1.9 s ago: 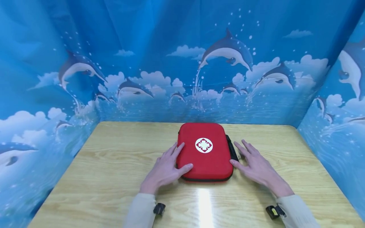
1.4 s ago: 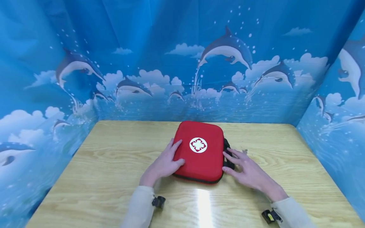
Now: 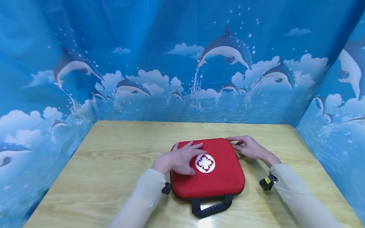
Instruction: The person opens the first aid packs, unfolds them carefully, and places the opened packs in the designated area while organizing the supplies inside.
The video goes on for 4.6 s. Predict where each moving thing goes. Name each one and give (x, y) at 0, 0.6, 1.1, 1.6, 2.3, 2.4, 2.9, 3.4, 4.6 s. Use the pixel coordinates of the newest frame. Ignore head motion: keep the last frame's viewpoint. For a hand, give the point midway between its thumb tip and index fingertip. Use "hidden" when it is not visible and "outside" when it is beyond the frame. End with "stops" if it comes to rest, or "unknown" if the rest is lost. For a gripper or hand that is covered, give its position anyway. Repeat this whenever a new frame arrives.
red first aid case with black handle: (207, 167) (205, 163) (203, 159) (203, 156) stops
left hand: (201, 165) (198, 174) (196, 169) (197, 166) (197, 166) (197, 166) (197, 166) (202, 165) (203, 164)
right hand: (229, 143) (225, 141) (226, 139) (225, 136) (229, 140) (230, 141) (231, 144) (229, 142) (235, 155)

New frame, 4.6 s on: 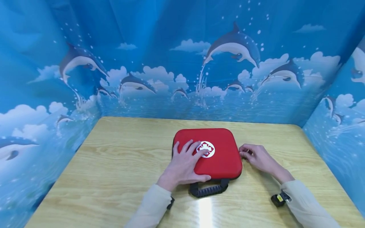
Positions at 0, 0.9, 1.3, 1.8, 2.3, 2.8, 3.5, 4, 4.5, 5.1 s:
right hand: (240, 154) (241, 157) (241, 158) (240, 154) (241, 160) (242, 165) (241, 168) (242, 169) (241, 172) (240, 174)

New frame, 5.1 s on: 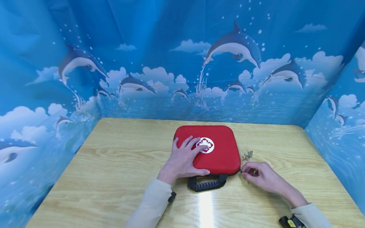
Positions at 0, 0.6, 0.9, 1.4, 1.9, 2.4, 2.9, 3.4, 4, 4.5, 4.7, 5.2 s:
left hand: (206, 158) (206, 158) (206, 158) (201, 162) (207, 176) (211, 175) (211, 171) stops
right hand: (242, 176) (239, 180) (239, 178) (239, 162) (238, 145) (237, 140) (235, 138) (236, 143) (237, 149) (235, 148) (236, 150) (237, 161)

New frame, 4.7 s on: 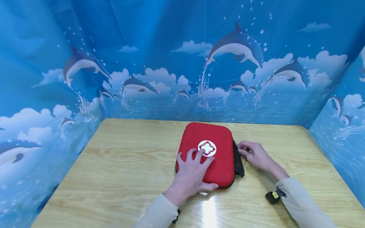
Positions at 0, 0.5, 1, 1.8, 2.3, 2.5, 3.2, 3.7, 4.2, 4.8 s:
right hand: (238, 151) (239, 161) (239, 167) (240, 178) (241, 179) (240, 179) (238, 178) (237, 185) stops

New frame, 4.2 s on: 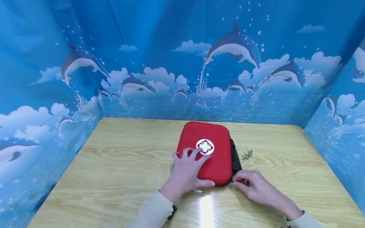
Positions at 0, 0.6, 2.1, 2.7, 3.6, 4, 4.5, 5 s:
left hand: (211, 169) (199, 163) (197, 168) (197, 168) (200, 167) (201, 174) (200, 182) (199, 181)
right hand: (232, 186) (234, 183) (238, 149) (240, 153) (236, 174) (240, 163) (235, 148) (237, 151)

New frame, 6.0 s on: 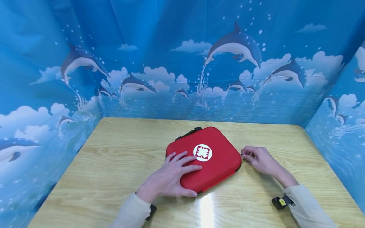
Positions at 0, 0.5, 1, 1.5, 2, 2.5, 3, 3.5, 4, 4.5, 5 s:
right hand: (243, 157) (245, 162) (246, 168) (244, 173) (242, 158) (236, 142) (231, 137) (234, 144) (235, 140) (206, 170) (200, 180)

